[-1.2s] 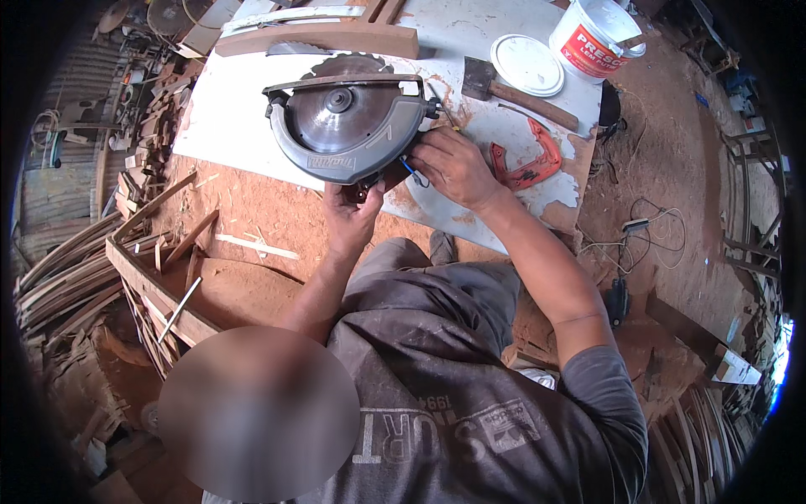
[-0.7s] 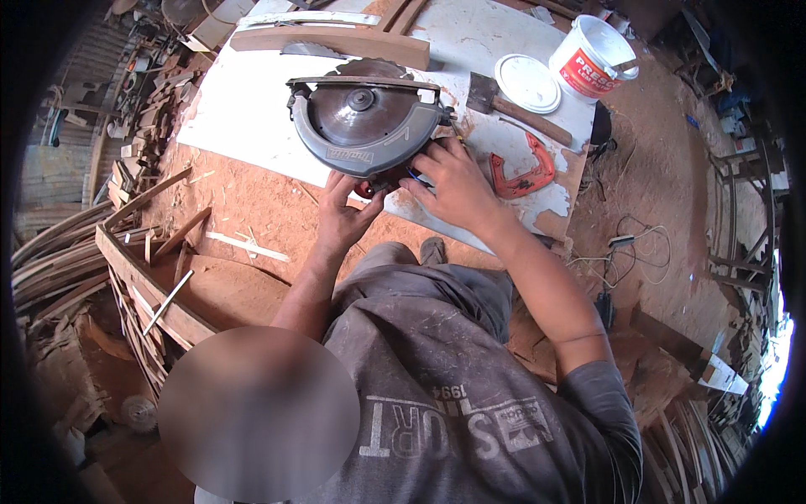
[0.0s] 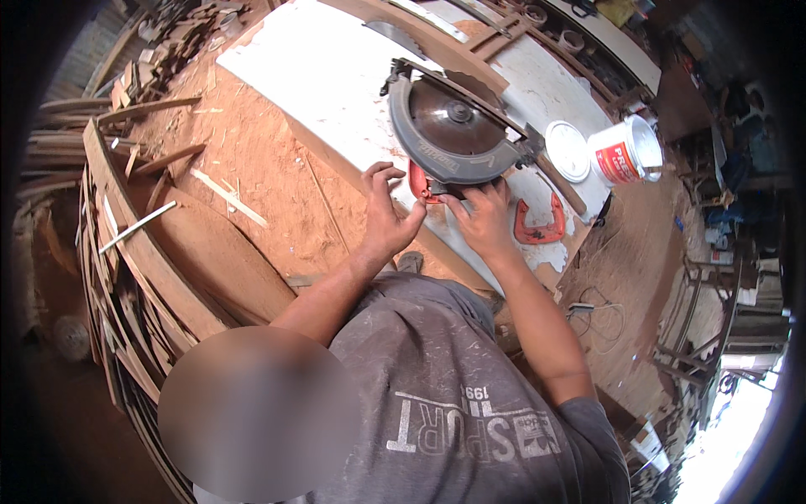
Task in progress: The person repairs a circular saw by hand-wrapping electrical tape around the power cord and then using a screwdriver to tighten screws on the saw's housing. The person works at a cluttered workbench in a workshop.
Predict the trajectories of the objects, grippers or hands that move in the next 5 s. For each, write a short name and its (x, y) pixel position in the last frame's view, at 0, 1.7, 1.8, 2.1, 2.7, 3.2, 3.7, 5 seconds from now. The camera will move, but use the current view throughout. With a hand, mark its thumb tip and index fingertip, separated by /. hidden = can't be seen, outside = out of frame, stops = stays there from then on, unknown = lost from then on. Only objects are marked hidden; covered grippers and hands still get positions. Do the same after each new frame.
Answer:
grey circular saw with red handle: (456, 131) (438, 134) (438, 133) (432, 132) (435, 132) (435, 130) (437, 133) (440, 135)
left hand: (415, 193)/(398, 166) (424, 200)/(425, 188) (425, 200)/(430, 189) (423, 197)/(440, 180) (420, 194)/(436, 177) (420, 202)/(439, 176) (421, 203)/(438, 181) (430, 200)/(443, 179)
right hand: (445, 200)/(452, 183) (469, 219)/(482, 203) (469, 218)/(480, 203) (465, 217)/(470, 206) (464, 216)/(474, 199) (479, 206)/(489, 183) (478, 217)/(485, 191) (468, 213)/(472, 201)

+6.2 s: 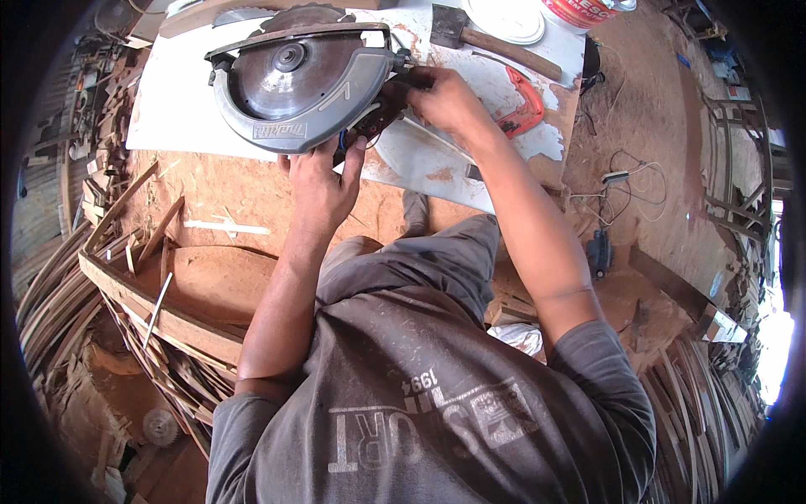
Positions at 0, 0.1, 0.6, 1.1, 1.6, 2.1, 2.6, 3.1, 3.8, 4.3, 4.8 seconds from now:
grey circular saw with red handle: (304, 87) (303, 87) (310, 83) (298, 85) (287, 66) (280, 66) (282, 64) (285, 61) (292, 65) (301, 76) (313, 86)
left hand: (360, 144)/(346, 123) (361, 145)/(346, 123) (377, 151)/(352, 120) (363, 147)/(336, 120) (344, 126)/(321, 117) (338, 122)/(315, 114) (340, 118)/(315, 108) (342, 117)/(313, 92) (344, 135)/(327, 110) (354, 151)/(347, 125) (367, 158)/(359, 129)
right hand: (389, 91)/(391, 84) (385, 96)/(386, 90) (391, 98)/(381, 104) (391, 124)/(385, 107) (384, 107)/(377, 98) (374, 96)/(366, 78) (375, 101)/(378, 88) (375, 99)/(379, 84) (399, 108)/(398, 84) (381, 124)/(370, 107) (397, 135)/(392, 107)

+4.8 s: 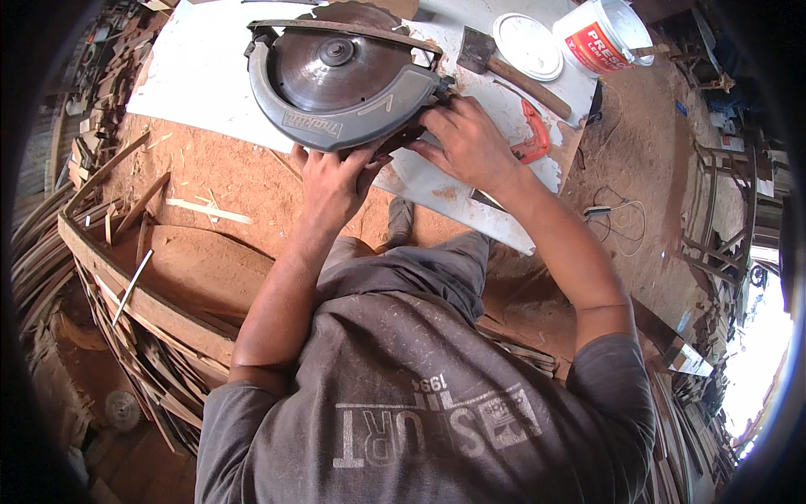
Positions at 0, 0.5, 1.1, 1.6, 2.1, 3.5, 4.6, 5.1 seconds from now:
left hand: (381, 165)/(380, 137) (381, 165)/(384, 140) (382, 162)/(388, 138) (381, 163)/(372, 133) (375, 167)/(365, 130) (391, 158)/(375, 146) (405, 199)/(399, 155) (386, 182)/(374, 165)
right hand: (417, 149)/(418, 122) (415, 147)/(416, 122) (412, 149)/(408, 131) (412, 149)/(412, 131) (416, 146)/(416, 128) (423, 127)/(431, 115) (414, 147)/(404, 131) (408, 154)/(394, 139)

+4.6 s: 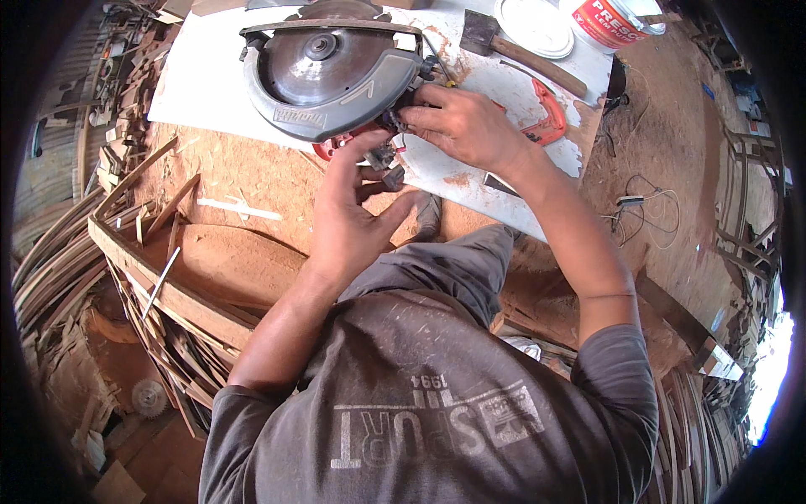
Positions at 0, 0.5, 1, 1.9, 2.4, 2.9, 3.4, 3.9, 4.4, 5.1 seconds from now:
left hand: (404, 184)/(392, 139) (388, 169)/(374, 153) (352, 131)/(351, 129) (340, 130)/(326, 129) (331, 137)/(327, 132) (332, 140)/(327, 143) (336, 147)/(324, 134) (336, 151)/(331, 130) (330, 152)/(332, 132) (327, 155)/(331, 134)
right hand: (415, 132)/(403, 117) (410, 139)/(394, 125) (426, 117)/(410, 105) (405, 139)/(410, 128) (407, 137)/(404, 124) (407, 139)/(411, 129) stops

